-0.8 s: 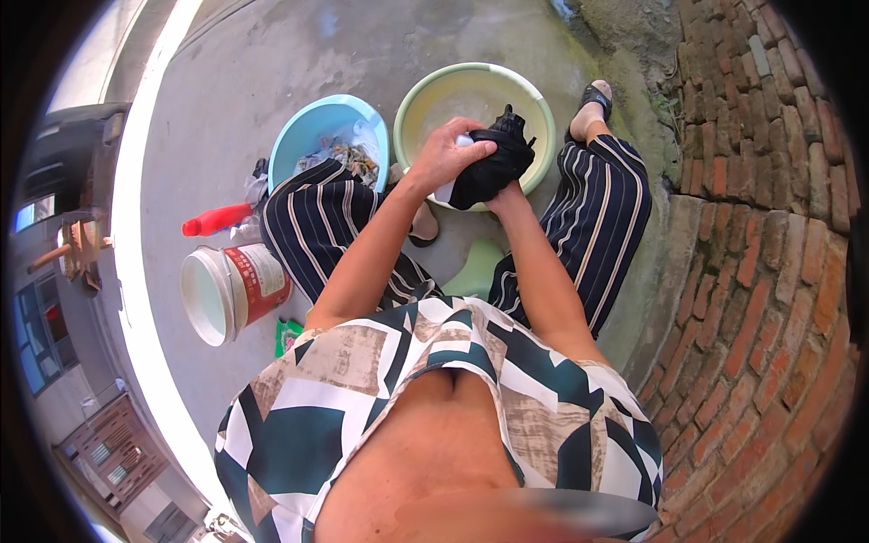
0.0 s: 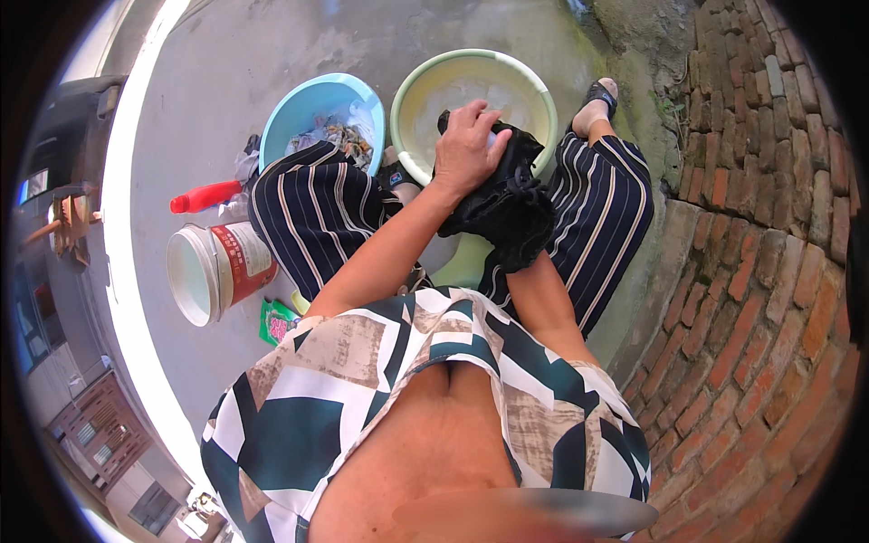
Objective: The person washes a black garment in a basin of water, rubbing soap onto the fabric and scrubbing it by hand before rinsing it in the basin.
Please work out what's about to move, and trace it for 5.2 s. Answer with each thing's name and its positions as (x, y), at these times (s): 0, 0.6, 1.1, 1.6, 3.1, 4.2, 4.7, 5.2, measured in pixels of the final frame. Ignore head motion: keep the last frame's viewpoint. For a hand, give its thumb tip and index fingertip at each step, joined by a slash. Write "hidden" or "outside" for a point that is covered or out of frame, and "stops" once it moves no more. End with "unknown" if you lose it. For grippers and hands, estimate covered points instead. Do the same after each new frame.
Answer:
black garment: (505, 201) (515, 148) (490, 139) (458, 108) (502, 114) (498, 161) (491, 152) (491, 137)
white soap bar: (439, 157) (428, 163) (421, 145) (379, 133) (450, 162) (487, 114) (456, 136) (435, 145)
left hand: (506, 136)/(497, 115) (436, 108)/(435, 118) (426, 77)/(428, 86) (336, 55)/(359, 53) (428, 101)/(467, 88) (500, 116)/(489, 99) (470, 91)/(480, 101) (451, 127)/(444, 112)
right hand: (486, 147)/(475, 132) (484, 139)/(488, 117) (468, 136)/(464, 104) (497, 114)/(474, 100) (546, 96)/(532, 90) (484, 127)/(482, 113) (476, 123)/(473, 107) (521, 111)/(505, 94)

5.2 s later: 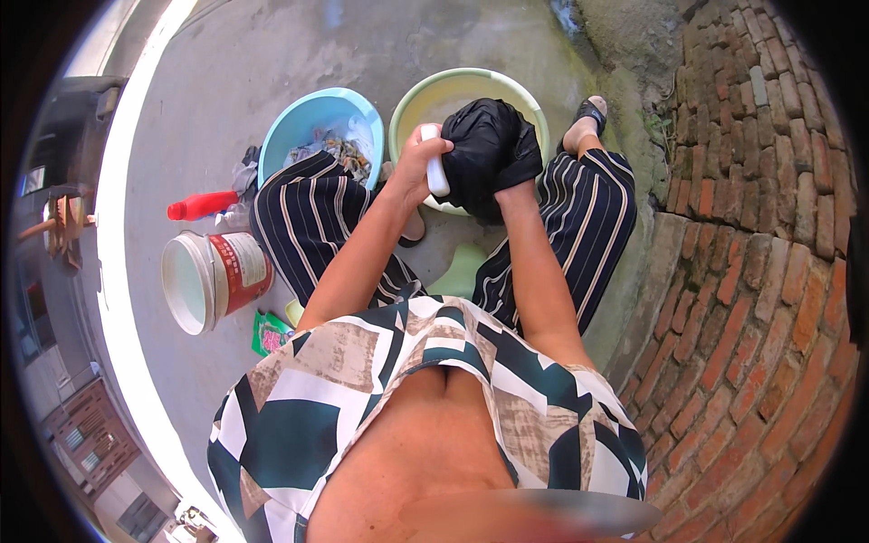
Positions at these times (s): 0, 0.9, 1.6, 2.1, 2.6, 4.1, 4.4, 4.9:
black garment: (489, 153) (485, 154) (501, 171) (495, 165) (498, 158) (497, 159) (484, 175) (485, 162)
white soap bar: (436, 160) (516, 228) (473, 194) (452, 178) (445, 201) (460, 146) (462, 140) (466, 132)
left hand: (452, 143)/(445, 128) (505, 232)/(525, 204) (503, 144)/(495, 125) (474, 116)/(475, 118) (468, 165)/(472, 152) (465, 139)/(467, 107) (452, 128)/(451, 121) (451, 157)/(463, 149)
right hand: (518, 128)/(504, 112) (502, 147)/(476, 138) (497, 138)/(483, 124) (510, 140)/(497, 123) (519, 136)/(497, 123) (479, 139)/(478, 123) (464, 163)/(473, 136) (475, 144)/(470, 120)

